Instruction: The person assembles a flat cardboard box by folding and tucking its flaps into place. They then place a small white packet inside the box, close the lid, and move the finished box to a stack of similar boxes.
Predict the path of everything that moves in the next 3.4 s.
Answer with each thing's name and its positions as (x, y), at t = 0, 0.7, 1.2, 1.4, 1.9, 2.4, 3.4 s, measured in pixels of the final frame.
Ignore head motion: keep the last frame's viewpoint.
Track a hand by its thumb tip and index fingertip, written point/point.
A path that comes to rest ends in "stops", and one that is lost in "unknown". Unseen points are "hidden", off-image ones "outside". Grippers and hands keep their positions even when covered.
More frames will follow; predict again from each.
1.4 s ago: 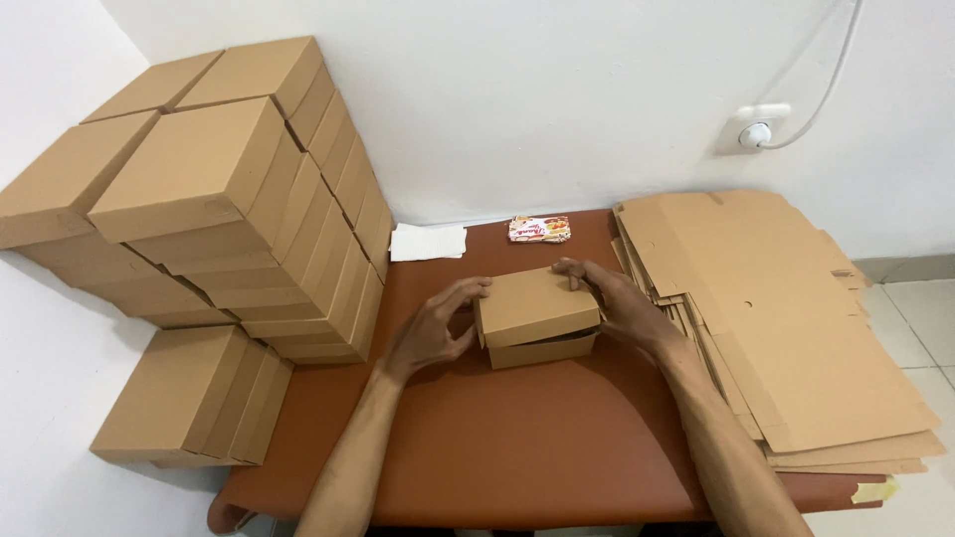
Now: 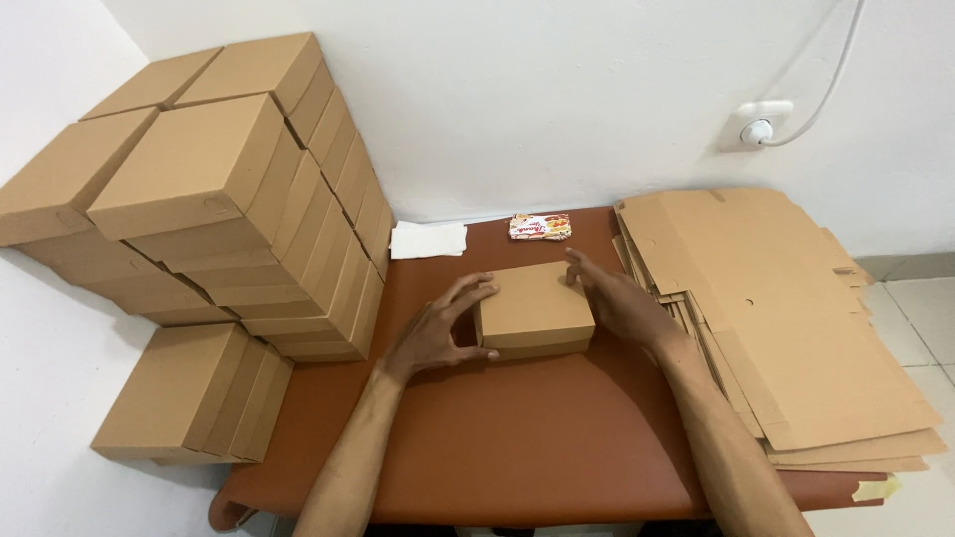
small brown cardboard box: (536, 309) (535, 307) (534, 307) (530, 295) (523, 286) (452, 313) (122, 389)
left hand: (494, 361)/(499, 293) (500, 360)/(500, 281) (516, 361)/(512, 284) (512, 355)/(503, 275) (518, 349)/(497, 271) (462, 394)/(403, 307) (209, 407)/(75, 419)
right hand: (595, 299)/(569, 263) (542, 337)/(529, 294) (539, 350)/(526, 294) (539, 333)/(529, 285) (545, 310)/(543, 268) (551, 309)/(564, 243) (553, 323)/(554, 257)

